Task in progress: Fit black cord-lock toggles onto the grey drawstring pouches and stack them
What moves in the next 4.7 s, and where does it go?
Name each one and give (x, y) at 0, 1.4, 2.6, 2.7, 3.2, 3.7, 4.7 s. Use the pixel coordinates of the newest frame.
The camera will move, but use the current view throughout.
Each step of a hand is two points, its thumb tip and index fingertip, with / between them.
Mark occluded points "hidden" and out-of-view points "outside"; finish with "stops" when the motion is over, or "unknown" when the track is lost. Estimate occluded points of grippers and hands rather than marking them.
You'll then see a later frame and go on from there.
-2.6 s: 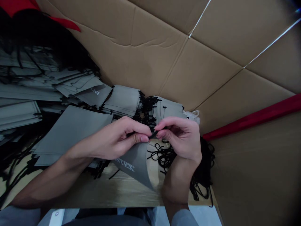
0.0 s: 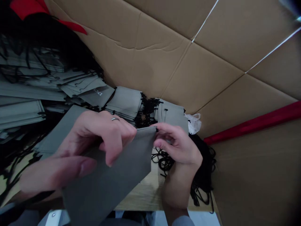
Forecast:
grey drawstring pouch: (111, 177) (135, 156) (148, 150) (149, 150) (149, 149) (139, 159) (146, 144)
right hand: (151, 141)/(147, 131) (157, 125)/(159, 126) (158, 131)/(156, 131) (158, 132)/(156, 132) (155, 132)/(152, 134) (152, 134)/(153, 133) (157, 128)/(153, 132)

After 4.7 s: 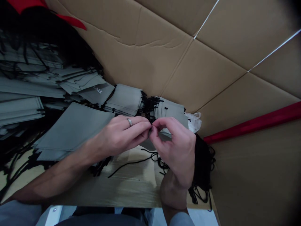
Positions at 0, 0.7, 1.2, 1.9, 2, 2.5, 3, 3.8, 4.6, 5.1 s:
grey drawstring pouch: (146, 142) (138, 158) (149, 142) (135, 154) (133, 161) (148, 135) (142, 150) (140, 143) (126, 155) (141, 143)
left hand: (150, 130)/(151, 129) (146, 130)/(146, 131) (147, 130)/(149, 129) (145, 130)/(145, 131) (145, 130)/(146, 129) (147, 130)/(148, 131) (149, 128)/(148, 131) (149, 127)/(147, 130) (147, 127)/(147, 129) (153, 130)/(156, 121)
right hand: (156, 127)/(152, 131) (152, 131)/(151, 132) (154, 126)/(152, 128) (154, 131)/(151, 132) (154, 130)/(152, 131) (157, 126)/(152, 133) (156, 127)/(153, 133) (156, 128)/(154, 132) (158, 127)/(152, 132) (161, 123)/(158, 123)

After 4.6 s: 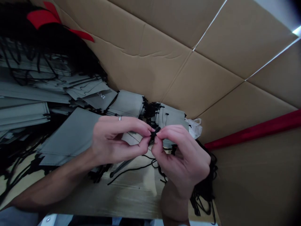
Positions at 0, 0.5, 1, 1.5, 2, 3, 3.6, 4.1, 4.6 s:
grey drawstring pouch: (129, 161) (143, 149) (140, 162) (130, 175) (125, 173) (139, 166) (134, 161) (132, 182) (135, 161)
left hand: (150, 134)/(149, 136) (155, 136)/(158, 128) (151, 133)/(151, 139) (152, 142)/(147, 150) (145, 138)/(140, 146) (146, 139)/(150, 137) (149, 138)/(146, 144) (149, 149)/(143, 161) (146, 133)/(140, 145)
right hand: (160, 133)/(155, 139) (163, 129)/(161, 130) (154, 138)/(156, 130) (155, 147)/(158, 145) (158, 142)/(161, 139) (155, 139)/(152, 139) (159, 137)/(161, 134) (149, 155)/(156, 149) (151, 139)/(151, 133)

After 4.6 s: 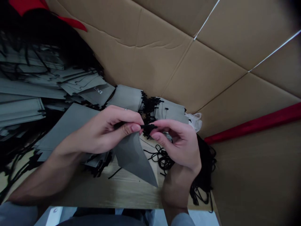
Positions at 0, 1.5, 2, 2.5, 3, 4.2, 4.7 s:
grey drawstring pouch: (133, 156) (134, 151) (124, 180) (112, 192) (126, 177) (136, 148) (132, 145)
left hand: (143, 127)/(137, 140) (150, 129)/(145, 134) (152, 139)/(130, 148) (150, 143)/(129, 155) (145, 131)/(132, 143) (138, 97)/(134, 122) (146, 104)/(127, 128)
right hand: (149, 134)/(149, 127) (159, 124)/(154, 123) (151, 140)/(152, 136) (153, 140)/(155, 134) (155, 131)/(151, 127) (159, 120)/(153, 125) (159, 119)/(155, 120)

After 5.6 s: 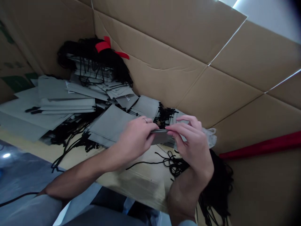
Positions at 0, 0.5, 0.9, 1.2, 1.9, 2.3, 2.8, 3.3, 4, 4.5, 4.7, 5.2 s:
grey drawstring pouch: (160, 136) (119, 124) (115, 129) (109, 131) stops
grey drawstring pouch: (147, 107) (147, 107) (147, 107) (147, 107) (147, 105) (155, 114) (179, 124) (172, 124) (145, 161) (150, 169) (145, 175) (148, 169)
left hand: (155, 132)/(159, 133) (119, 128)/(118, 123) (107, 124)/(101, 118) (117, 111)/(112, 103) (106, 120)/(99, 111) (131, 120)/(127, 105) (165, 142)/(183, 146) (163, 140)/(185, 142) (165, 139)/(165, 144) (165, 145)/(171, 142) (167, 146)/(167, 143) (166, 144)/(174, 145)
right hand: (171, 130)/(166, 129) (156, 118)/(156, 123) (128, 125)/(132, 127) (143, 120)/(147, 117) (147, 118)/(150, 114) (166, 108)/(162, 108) (194, 118)/(192, 119) (183, 119)/(179, 121) (168, 148)/(169, 146) (161, 149)/(178, 142) (165, 144)/(178, 147) (171, 143)/(169, 146)

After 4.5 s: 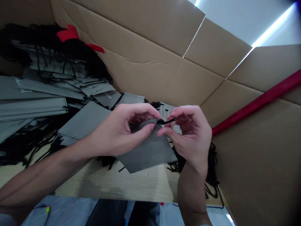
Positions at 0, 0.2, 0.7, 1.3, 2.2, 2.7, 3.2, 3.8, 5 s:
grey drawstring pouch: (146, 151) (142, 158) (144, 150) (155, 148) (152, 154) (157, 149) (155, 151) (154, 153) (149, 156)
left hand: (157, 126)/(162, 123) (159, 126)/(159, 124) (158, 123)/(166, 122) (156, 129)/(157, 131) (151, 127)/(151, 130) (152, 127)/(154, 128) (153, 132)/(154, 131) (149, 128)/(151, 131) (150, 130)/(148, 133)
right hand: (153, 132)/(169, 120) (157, 125)/(170, 124) (163, 124)/(161, 124) (161, 130)/(161, 128) (158, 130)/(157, 130) (158, 128)/(158, 128) (159, 129)/(158, 129) (157, 131)/(156, 131) (161, 127)/(158, 135)

